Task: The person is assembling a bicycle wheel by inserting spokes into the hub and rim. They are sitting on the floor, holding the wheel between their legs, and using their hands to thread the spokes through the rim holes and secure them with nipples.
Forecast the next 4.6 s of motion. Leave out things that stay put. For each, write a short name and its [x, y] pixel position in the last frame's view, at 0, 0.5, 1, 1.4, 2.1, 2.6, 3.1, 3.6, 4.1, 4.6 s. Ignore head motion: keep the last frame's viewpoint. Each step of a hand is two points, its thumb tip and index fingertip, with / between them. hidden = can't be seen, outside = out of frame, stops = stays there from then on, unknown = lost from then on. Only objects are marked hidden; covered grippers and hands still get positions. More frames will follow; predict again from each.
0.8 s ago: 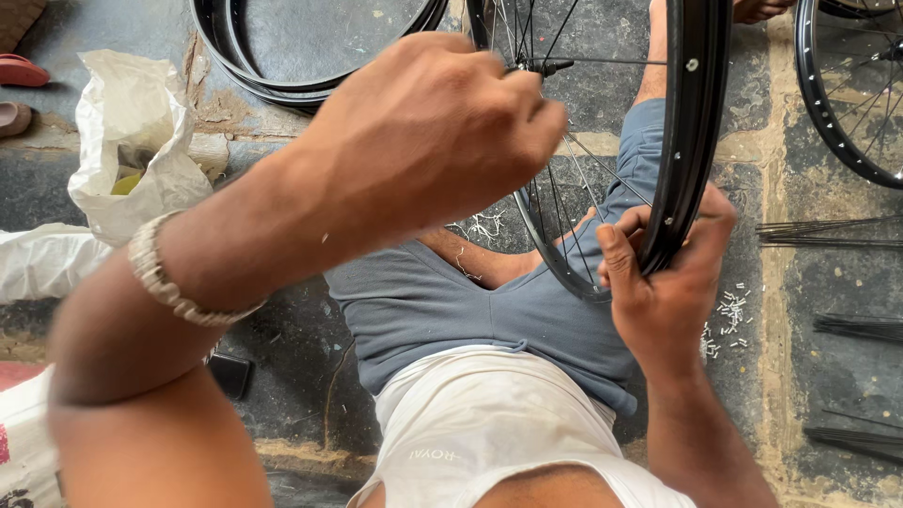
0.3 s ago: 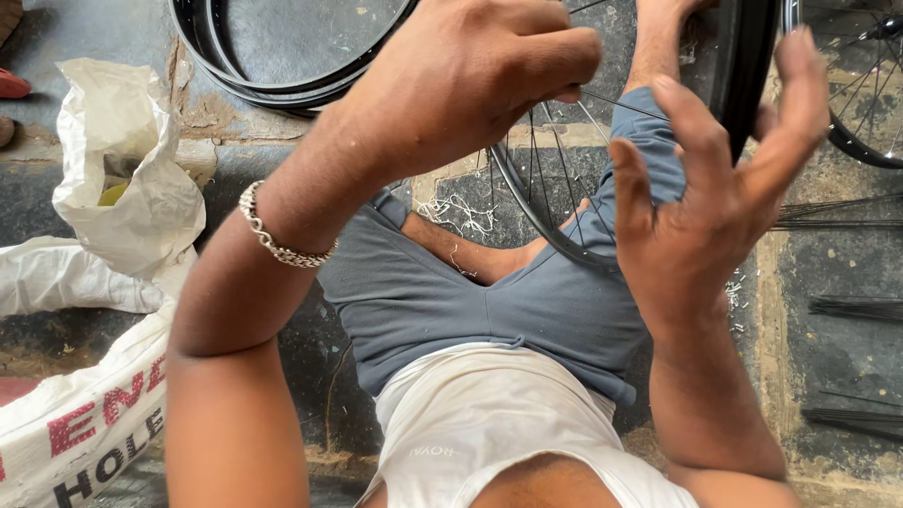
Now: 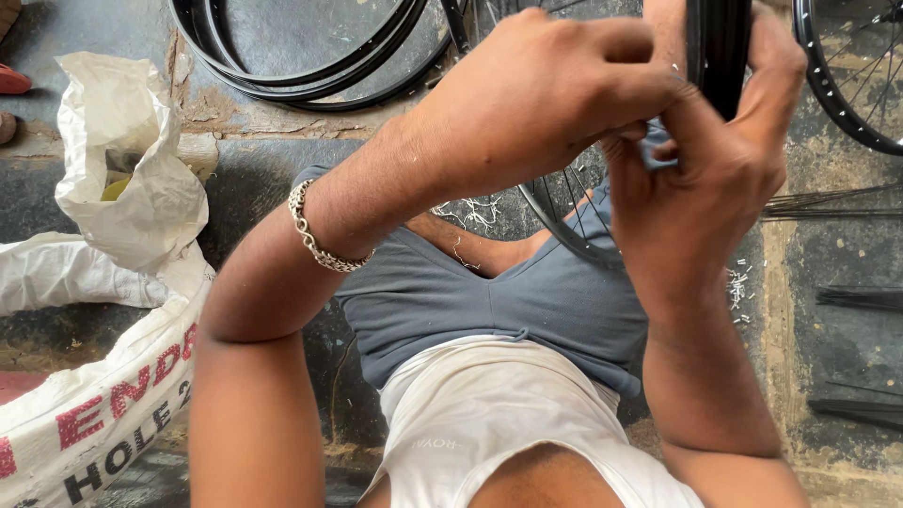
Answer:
black spoked bicycle wheel: [593, 63] [586, 73] [572, 79] [555, 93] [548, 94] [547, 88] [555, 86] [535, 62] [529, 45] [551, 23]
left hand: [628, 129]/[663, 100] [466, 103]/[473, 73] [504, 145]/[505, 123] [545, 170]/[546, 154] [466, 138]/[475, 118] [466, 124]/[469, 108] [476, 127]/[481, 113] [512, 116]/[507, 112] [525, 17]/[537, 57] outside
right hand: [616, 127]/[639, 83] [625, 151]/[648, 125] [619, 172]/[631, 148] [571, 246]/[595, 213] [577, 226]/[602, 203] [582, 224]/[608, 200] [584, 203]/[613, 178] [573, 199]/[604, 177] [697, 156]/[782, 89] outside

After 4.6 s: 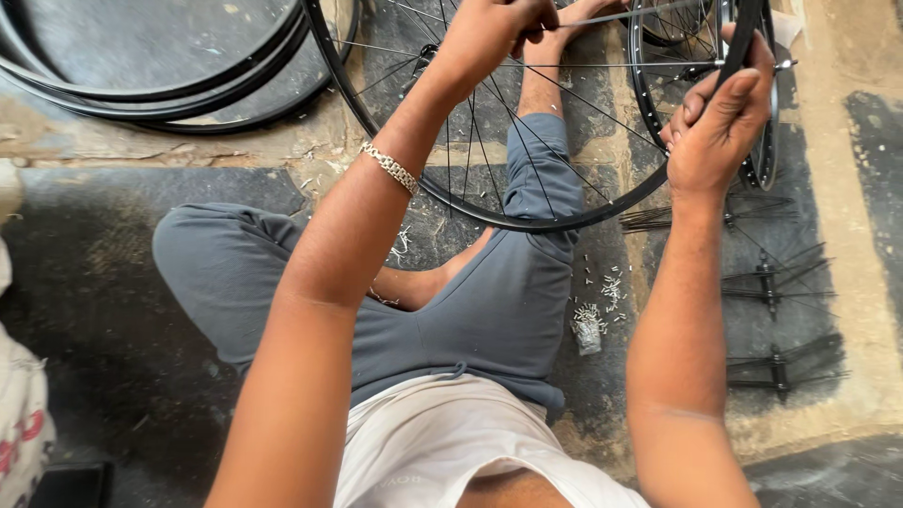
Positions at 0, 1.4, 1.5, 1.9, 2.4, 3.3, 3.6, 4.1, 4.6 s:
left hand: outside/[544, 30] outside/[592, 30] outside/[594, 27] outside/[594, 29] outside/[592, 5] outside/[594, 26] [615, 39]/[591, 69] [620, 71]/[593, 80] outside/[608, 20]
right hand: [750, 79]/[722, 38] [774, 95]/[757, 56] [772, 93]/[755, 53] [776, 89]/[759, 53] [783, 80]/[764, 46] [798, 78]/[767, 45] [826, 99]/[779, 45] [845, 127]/[790, 42] [837, 119]/[781, 41]

